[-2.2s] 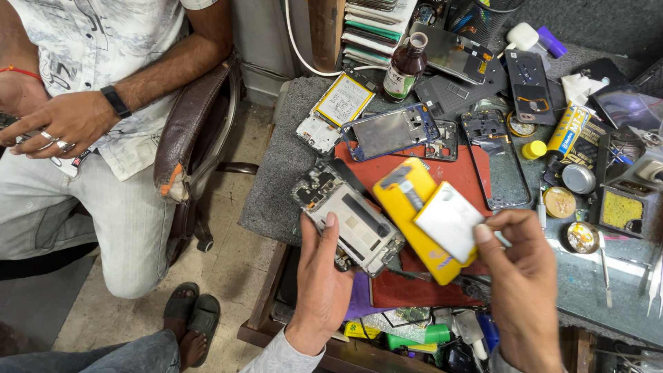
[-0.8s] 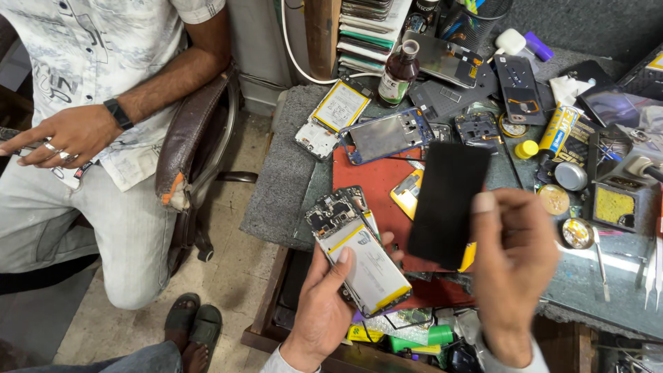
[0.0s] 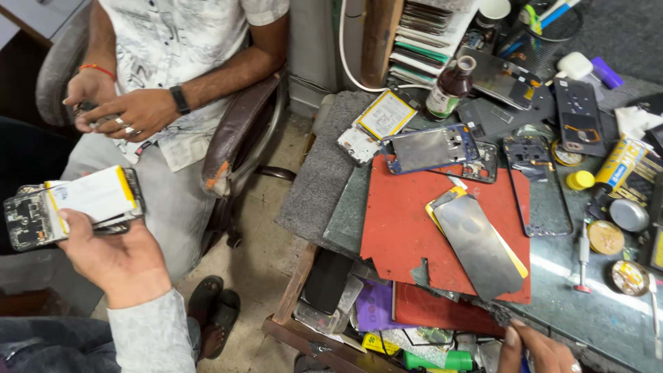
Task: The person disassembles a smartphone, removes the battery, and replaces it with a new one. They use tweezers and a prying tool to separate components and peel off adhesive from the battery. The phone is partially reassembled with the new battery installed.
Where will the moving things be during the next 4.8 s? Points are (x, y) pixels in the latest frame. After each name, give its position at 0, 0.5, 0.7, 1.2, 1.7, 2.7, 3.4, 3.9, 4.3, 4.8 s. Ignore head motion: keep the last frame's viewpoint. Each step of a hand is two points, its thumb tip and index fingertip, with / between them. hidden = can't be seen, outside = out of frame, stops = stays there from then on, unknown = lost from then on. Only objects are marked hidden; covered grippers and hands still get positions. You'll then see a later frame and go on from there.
black phone screen panel: (478, 247) (478, 247) (478, 247) (478, 247) (469, 241) (421, 245) (417, 246) (415, 242) stops
yellow-backed phone display: (445, 202) (445, 202) (445, 202) (445, 202) (445, 202) (468, 241) (560, 125) (503, 88) (483, 77) (483, 76)
left hand: (64, 208)/(53, 185) (74, 220)/(83, 211) (162, 250)/(168, 248) (226, 291)/(225, 293) (226, 179)/(221, 173) (425, 268)/(426, 222) (419, 276)/(419, 221) (419, 269)/(417, 220) (419, 268)/(419, 220) (422, 282)/(421, 220)
right hand: (514, 326)/(520, 324) (531, 326)/(533, 323) (534, 322)/(537, 319) (534, 322)/(542, 319) (481, 285)/(517, 259) (482, 277)/(526, 250) (611, 137)/(604, 135) (540, 84)/(558, 58) (536, 64)/(568, 30) (600, 67)/(623, 54)

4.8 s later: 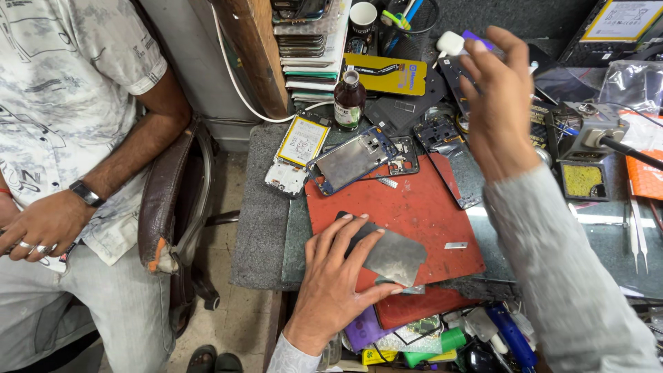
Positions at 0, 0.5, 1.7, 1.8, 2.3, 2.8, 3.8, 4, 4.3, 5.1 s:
black phone screen panel: (381, 250) (378, 249) (377, 248) (377, 247) (433, 235) (491, 5) (479, 22) (475, 28) stops
blue phone frame with metal plate: (354, 160) (354, 160) (354, 160) (354, 160) (354, 160) (354, 160) (354, 160) (354, 160) (354, 160) (367, 152)
left hand: (399, 291)/(377, 232) (400, 304)/(394, 249) (364, 283)/(357, 257) (359, 281)/(354, 257) (342, 275)/(340, 254) (330, 263)/(332, 245) (327, 252)/(333, 236) (329, 254)/(334, 237) (342, 242)/(336, 219) (384, 187)/(376, 122)
right hand: (474, 47)/(488, 30) (407, 314)/(409, 246) (407, 292)/(415, 248) (405, 291)/(415, 248) (448, 249)/(436, 220) (546, 8)/outside outside unknown

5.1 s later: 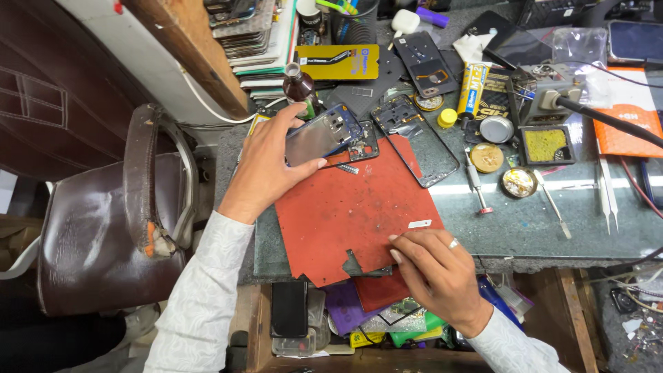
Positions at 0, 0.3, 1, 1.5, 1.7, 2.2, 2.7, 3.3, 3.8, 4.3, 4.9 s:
left hand: (322, 168)/(303, 107) (330, 175)/(324, 112) (319, 160)/(302, 125) (293, 209)/(289, 196) (279, 207)/(274, 195) (267, 209)/(262, 196) (269, 207)/(265, 194) (270, 205)/(266, 193) (269, 204)/(266, 193) (264, 207)/(260, 196) (263, 206)/(259, 196)
right hand: (397, 252)/(395, 239) (397, 250)/(394, 235) (401, 249)/(399, 234) (395, 244)/(391, 233) (393, 241)/(389, 232) (388, 236)/(384, 227) (386, 233)/(382, 223) (387, 232)/(384, 221) (417, 184)/(415, 177) (372, 55)/(382, 50) (363, 53)/(368, 52)

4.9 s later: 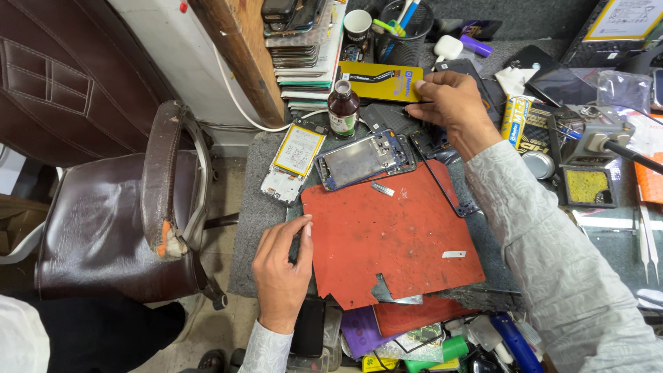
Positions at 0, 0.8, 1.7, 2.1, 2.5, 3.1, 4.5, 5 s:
yellow-backed phone display: (380, 82) (388, 75) (387, 84) (397, 78) (527, 93) (533, 110) (391, 83) (402, 82)
grey metal-backed phone display: hidden hidden hidden (394, 96) (397, 79) (428, 55) hidden hidden
left hand: (308, 230)/(305, 218) (300, 234)/(296, 224) (303, 219)/(298, 201) (345, 149)/(347, 133) (389, 106)/(402, 83) (426, 78)/(433, 72) unknown
right hand: (418, 80)/(420, 79) (404, 81)/(412, 62) (426, 86)/(432, 78) (438, 70)/(435, 73) (586, 99)/(582, 99) (586, 121)/(581, 117) (438, 84)/(435, 78) (469, 224)/(463, 216)

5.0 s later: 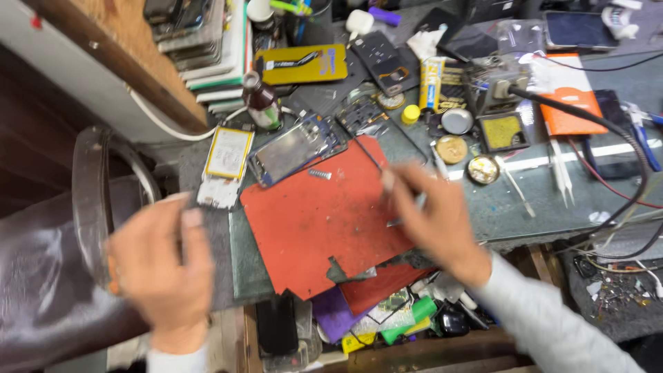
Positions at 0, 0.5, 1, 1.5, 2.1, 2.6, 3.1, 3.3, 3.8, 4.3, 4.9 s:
yellow-backed phone display: (302, 64) (302, 64) (354, 60) (339, 58) (308, 64) (308, 64) (308, 64) (308, 64) (308, 64) hidden hidden
opened phone with yellow-bordered battery: (225, 166) (225, 166) (225, 166) (225, 166) (225, 166) (238, 158) (210, 163) (186, 173) (303, 228) (350, 217) (341, 217)
left hand: (182, 225)/(171, 213) (373, 76)/(383, 46) (363, 71)/(365, 34) (343, 72)/(353, 37) (239, 59)/(237, 46) (249, 169)/(211, 159) (211, 167)/(198, 164) (187, 184)/(161, 174) (299, 220)/(264, 171) (345, 205)/(330, 187) (324, 216)/(299, 195)
right hand: (391, 181)/(386, 175) (390, 238)/(388, 224) (400, 235)/(397, 219) (396, 234)/(393, 219) (390, 233)/(385, 220) (381, 234)/(378, 224) (381, 238)/(377, 229) (381, 240)/(378, 231) (389, 234)/(384, 223) (398, 223)/(387, 217) (382, 229)/(372, 209)

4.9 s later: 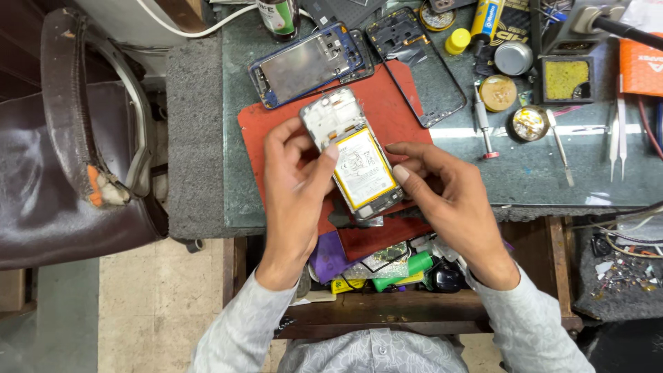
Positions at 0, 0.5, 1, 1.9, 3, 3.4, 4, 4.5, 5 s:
opened phone with yellow-bordered battery: (352, 153) (338, 172) (340, 174) (335, 172) (313, 172) stops
metal tweezers: (617, 139) (617, 139) (617, 139) (628, 140) (431, 277) (411, 273) (425, 257) (388, 237) (386, 239)
left hand: (332, 149)/(305, 120) (285, 208)/(266, 174) (383, 227)/(387, 166) (383, 221)/(387, 145) (363, 255)/(371, 237) (366, 264)/(370, 250) (319, 249)/(308, 248) (341, 233)/(327, 217) (347, 225)/(339, 200)
right hand: (399, 173)/(390, 149) (435, 152)/(424, 136) (586, 157)/(594, 152) (618, 171)/(641, 153) (406, 271)/(406, 255) (409, 286)/(397, 254) (416, 265)/(406, 245) (383, 245)/(379, 216) (377, 241)/(376, 220)

